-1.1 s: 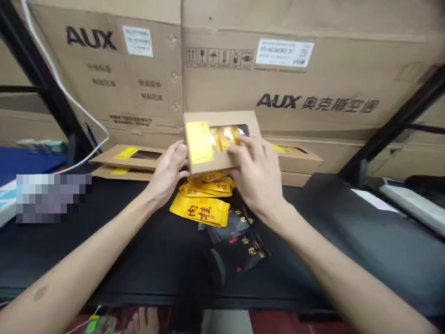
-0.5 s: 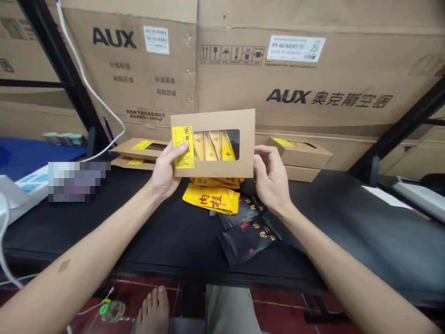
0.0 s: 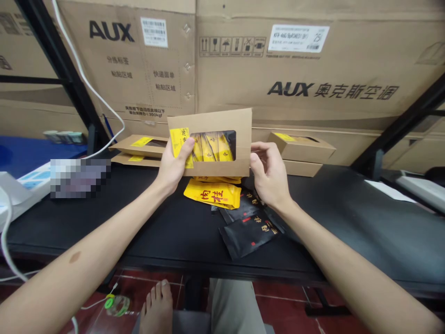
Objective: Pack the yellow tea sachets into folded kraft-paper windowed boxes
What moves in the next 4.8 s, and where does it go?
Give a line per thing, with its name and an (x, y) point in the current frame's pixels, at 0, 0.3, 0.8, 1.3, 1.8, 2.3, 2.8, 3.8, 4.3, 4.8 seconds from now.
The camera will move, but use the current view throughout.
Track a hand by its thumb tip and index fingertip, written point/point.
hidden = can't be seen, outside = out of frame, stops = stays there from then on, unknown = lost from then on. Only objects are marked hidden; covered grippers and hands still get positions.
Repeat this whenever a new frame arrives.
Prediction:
kraft windowed box with yellow label: (211, 143) (210, 146) (204, 139) (213, 144) (226, 140) (224, 143) (227, 141) (251, 127) (257, 98) (248, 99)
left hand: (194, 137)/(189, 134) (195, 138)/(188, 137) (190, 134)/(179, 133) (197, 137)/(181, 136) (199, 148)/(196, 132) (198, 150)/(194, 138) (200, 149)/(197, 140) (214, 133)/(214, 100) (233, 125)/(236, 101) (229, 133)/(226, 114)
right hand: (250, 153)/(248, 147) (249, 155)/(254, 142) (249, 158)/(247, 139) (239, 158)/(242, 155) (249, 152)/(251, 154) (249, 153)/(251, 151) (254, 152)/(253, 145) (273, 135)/(277, 138) (265, 76)/(270, 64) (251, 83)/(269, 78)

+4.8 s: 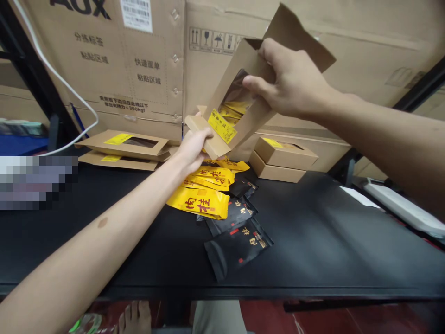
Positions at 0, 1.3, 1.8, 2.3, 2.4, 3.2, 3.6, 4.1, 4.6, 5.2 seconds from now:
kraft windowed box with yellow label: (240, 100) (230, 50) (183, 113) (119, 129) (113, 133) (110, 136) (124, 151) (111, 135) (105, 139) (105, 139)
kraft windowed box with yellow label: (285, 153) (285, 153) (285, 153) (285, 153) (292, 149) (288, 156) (275, 132) (233, 137) (208, 125) (204, 154)
left hand: (218, 136)/(215, 114) (185, 100)/(189, 99) (165, 117)/(169, 111) (112, 116)/(94, 125) (109, 121)/(78, 129) (142, 134)/(143, 126) (152, 160)/(156, 163) (172, 138)/(168, 130) (182, 132)/(179, 128) (179, 135)/(176, 134)
right hand: (243, 83)/(263, 80) (258, 21)/(274, 18) (213, 107)/(214, 111) (254, 148)/(259, 136) (261, 154)/(268, 140) (271, 166)/(275, 148) (258, 160)/(267, 130) (231, 168)/(218, 145) (213, 174)/(217, 144) (245, 156)/(245, 142)

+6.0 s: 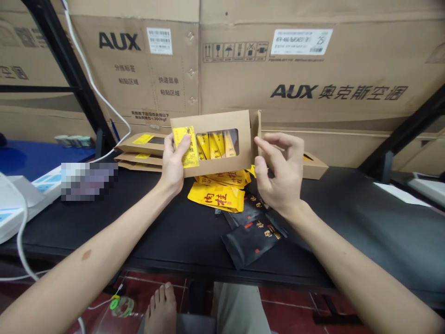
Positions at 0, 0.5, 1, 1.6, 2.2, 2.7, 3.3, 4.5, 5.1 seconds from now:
kraft windowed box with yellow label: (212, 143) (218, 147) (234, 143) (233, 144) (234, 144) (237, 141) (234, 144) (255, 94) (265, 112)
left hand: (189, 133)/(183, 133) (194, 136)/(186, 131) (207, 152)/(205, 129) (204, 159)/(196, 137) (204, 154)/(198, 138) (193, 147)/(191, 129) (193, 148)/(192, 115) (186, 136)/(185, 132) (187, 140)/(185, 135)
right hand: (259, 157)/(250, 137) (248, 158)/(247, 153) (257, 150)/(255, 154) (258, 152)/(256, 156) (260, 153)/(256, 152) (261, 151)/(257, 149) (258, 153)/(256, 153) (272, 74)/(287, 72) (265, 90)/(290, 89)

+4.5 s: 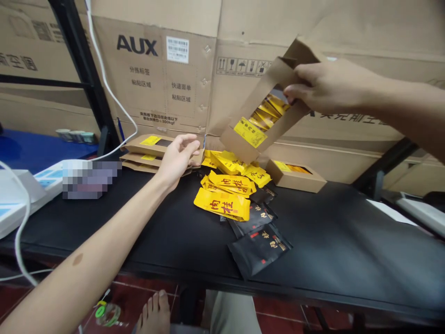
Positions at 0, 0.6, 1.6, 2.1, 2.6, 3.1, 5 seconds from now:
kraft windowed box with yellow label: (268, 109) (273, 126) (275, 107) (269, 100) (273, 101) (248, 115) (160, 135)
left hand: (197, 142)/(196, 139) (198, 146)/(196, 141) (200, 150)/(200, 145) (201, 150)/(201, 146) (205, 154)/(204, 151) (212, 148)/(209, 142) (148, 137)/(116, 122)
right hand: (284, 92)/(300, 93) (274, 106)/(298, 108) (279, 90)/(295, 86) (282, 88)/(293, 85) (284, 84)/(300, 86) (265, 111)/(269, 107) (288, 166)/(292, 160)

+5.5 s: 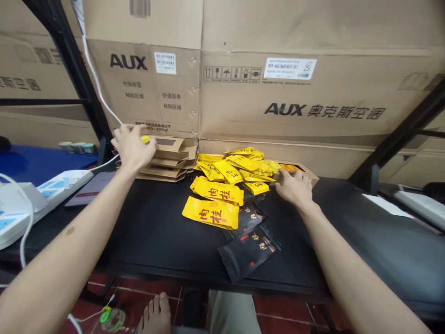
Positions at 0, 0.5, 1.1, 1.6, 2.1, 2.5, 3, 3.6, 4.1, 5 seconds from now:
kraft windowed box with yellow label: (156, 147) (156, 165) (156, 168) (155, 163) (155, 154) (151, 156) stops
kraft windowed box with yellow label: (299, 173) (300, 177) (299, 178) (311, 161) (273, 142) (235, 144) (225, 155) (216, 166) (210, 159) (229, 156)
left hand: (161, 137)/(149, 127) (186, 167)/(178, 161) (183, 173)/(178, 166) (181, 165)/(177, 160) (186, 157)/(178, 145) (212, 153)/(201, 141) unknown
right hand: (276, 181)/(280, 170) (269, 182)/(286, 171) (268, 181)/(288, 172) (275, 167)/(303, 159) (245, 170)/(269, 145) (217, 184)/(231, 152) (256, 163)/(256, 151) (249, 166)/(249, 157) (269, 159)/(265, 151) (251, 159)/(248, 163)

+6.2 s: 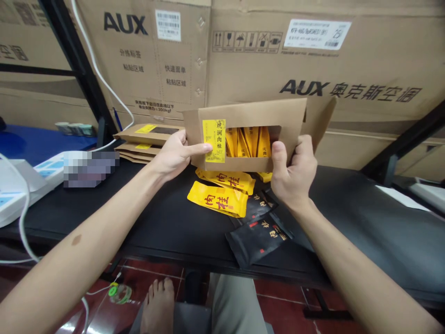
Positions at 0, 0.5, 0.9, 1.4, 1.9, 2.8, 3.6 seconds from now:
kraft windowed box with yellow label: (247, 135) (258, 107) (265, 82) (250, 89) (270, 73) (288, 60) (337, 81)
yellow tea sachet with red characters: (218, 199) (218, 199) (218, 199) (218, 199) (218, 199) (218, 199) (217, 190)
black tea sachet: (257, 238) (257, 238) (257, 238) (257, 238) (257, 238) (257, 238) (291, 222)
left hand: (215, 147)/(211, 132) (214, 119)/(210, 98) (227, 109)/(235, 98) (225, 119)/(225, 116) (218, 120)/(223, 130) (254, 181)/(246, 155) (284, 200)/(273, 174)
right hand: (277, 141)/(273, 143) (295, 103)/(300, 120) (295, 55)/(317, 58) (251, 58)/(262, 66) (275, 43)/(298, 41) (310, 26)/(334, 36) (378, 81)/(364, 86)

